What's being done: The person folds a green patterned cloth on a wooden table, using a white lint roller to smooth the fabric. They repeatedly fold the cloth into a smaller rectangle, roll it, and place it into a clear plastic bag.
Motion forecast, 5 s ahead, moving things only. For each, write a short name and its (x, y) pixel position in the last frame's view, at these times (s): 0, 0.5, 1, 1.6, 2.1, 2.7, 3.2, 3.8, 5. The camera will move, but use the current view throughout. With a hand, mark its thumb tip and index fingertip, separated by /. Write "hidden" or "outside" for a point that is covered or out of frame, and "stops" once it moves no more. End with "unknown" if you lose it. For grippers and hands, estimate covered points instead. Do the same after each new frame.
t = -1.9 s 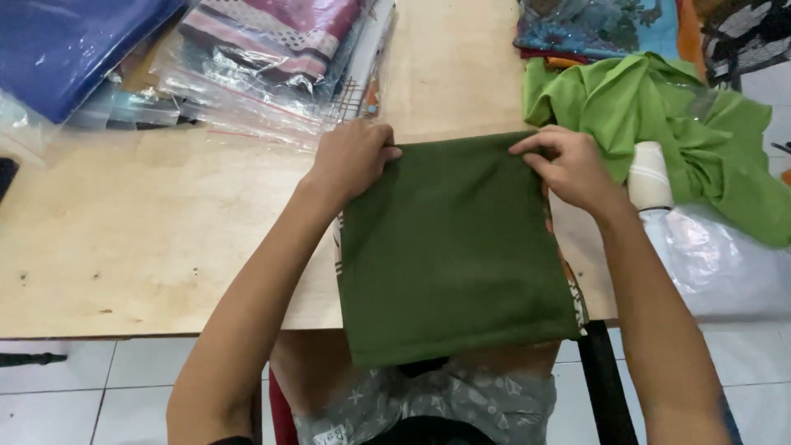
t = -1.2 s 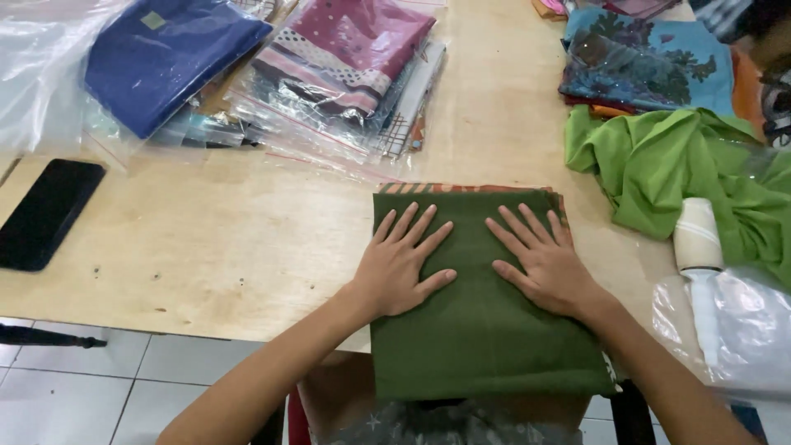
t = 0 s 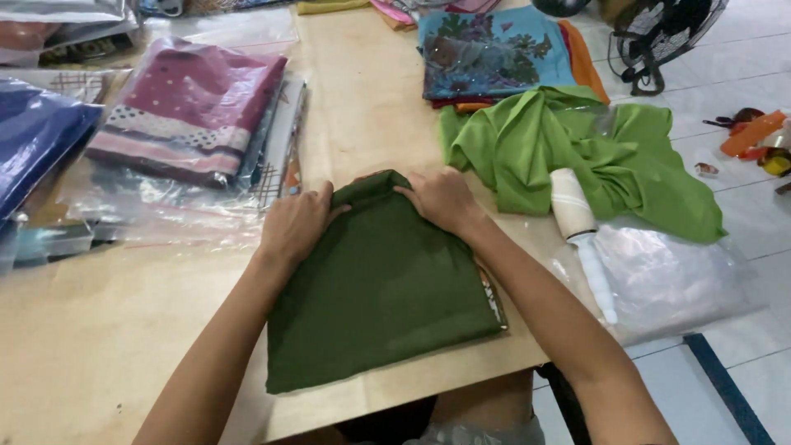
white lint roller: (581, 235) (581, 235) (581, 235) (525, 216) (466, 198) (466, 198) (466, 198) hidden (536, 132)
clear plastic bag: (661, 278) (661, 278) (661, 278) (661, 278) (661, 278) (601, 304) (520, 339) (344, 280) outside
left hand: (344, 214)/(324, 204) (340, 225)/(321, 182) (325, 288)/(316, 237) (356, 361)/(349, 345) (372, 389)/(349, 369) (382, 395)/(353, 353) (365, 317)/(410, 264) (323, 265)/(306, 231) (144, 229)/(181, 197)
right hand: (396, 193)/(417, 191) (396, 190)/(411, 166) (579, 178)/(575, 174) (527, 243)/(546, 203) (574, 222)/(600, 214) unknown

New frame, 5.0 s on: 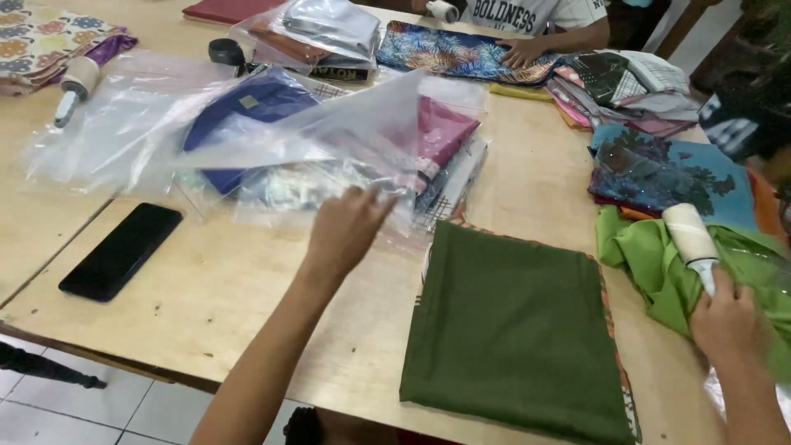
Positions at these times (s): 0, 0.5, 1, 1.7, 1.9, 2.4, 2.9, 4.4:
clear plastic bag: (315, 148) (354, 192) (419, 256) (536, 264) (561, 277) (542, 295) (451, 243) (398, 170)
left hand: (363, 208)/(398, 195) (391, 273)/(401, 271) (514, 281)/(488, 280) (538, 319)/(560, 296) (569, 364)/(592, 360) (543, 402)/(569, 381) (412, 309)/(414, 303) (369, 215)/(368, 215)
right hand: (706, 294)/(716, 269) (704, 288)/(750, 255) (501, 356)/(483, 336) (533, 355)/(519, 342) (507, 289)/(501, 272) (468, 244)/(484, 210) (388, 275)/(393, 229) (549, 264)/(561, 240)

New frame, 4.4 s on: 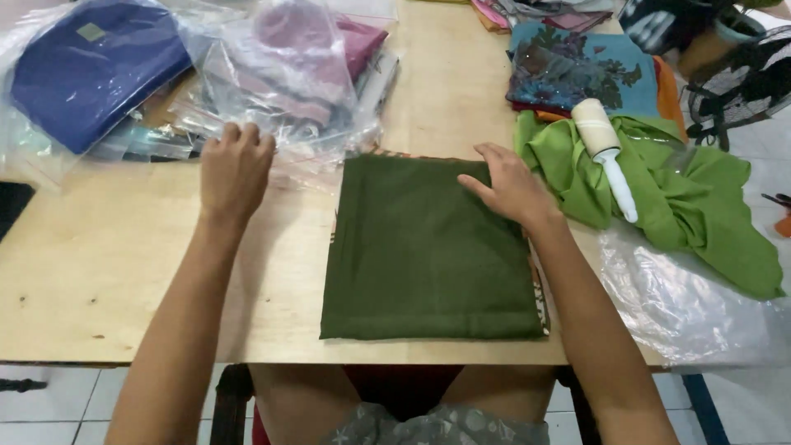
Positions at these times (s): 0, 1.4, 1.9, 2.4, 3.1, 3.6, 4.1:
dark green cloth with patterned side: (433, 247) (446, 262) (435, 294) (437, 292) (435, 294) (442, 302) (442, 302)
clear plastic bag: (282, 93) (280, 111) stops
left hand: (266, 151)/(263, 152) (377, 234)/(386, 226) (365, 321)/(380, 294) (370, 296)/(379, 284) (377, 340)/(393, 283) (420, 366)/(394, 294) (377, 354)/(380, 300)
right hand: (462, 176)/(474, 150) (525, 257)/(523, 244) (535, 330)/(523, 316) (543, 306)/(523, 280) (483, 354)/(482, 286) (599, 192)/(621, 189) (588, 177)/(604, 195)

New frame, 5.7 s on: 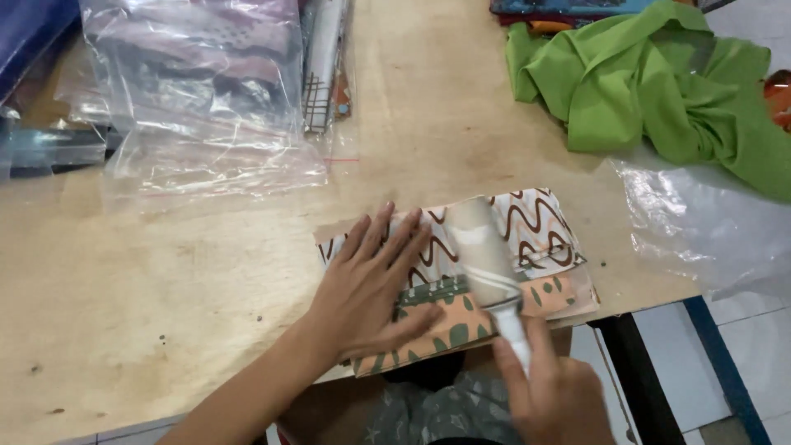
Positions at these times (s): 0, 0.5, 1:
white lint roller: (497, 294) (407, 300) (482, 323)
left hand: (444, 315)/(432, 223) (570, 295)/(556, 222) (468, 265)/(465, 188)
right hand: (505, 345)/(515, 329) (419, 391)/(422, 387) (466, 380)/(481, 342)

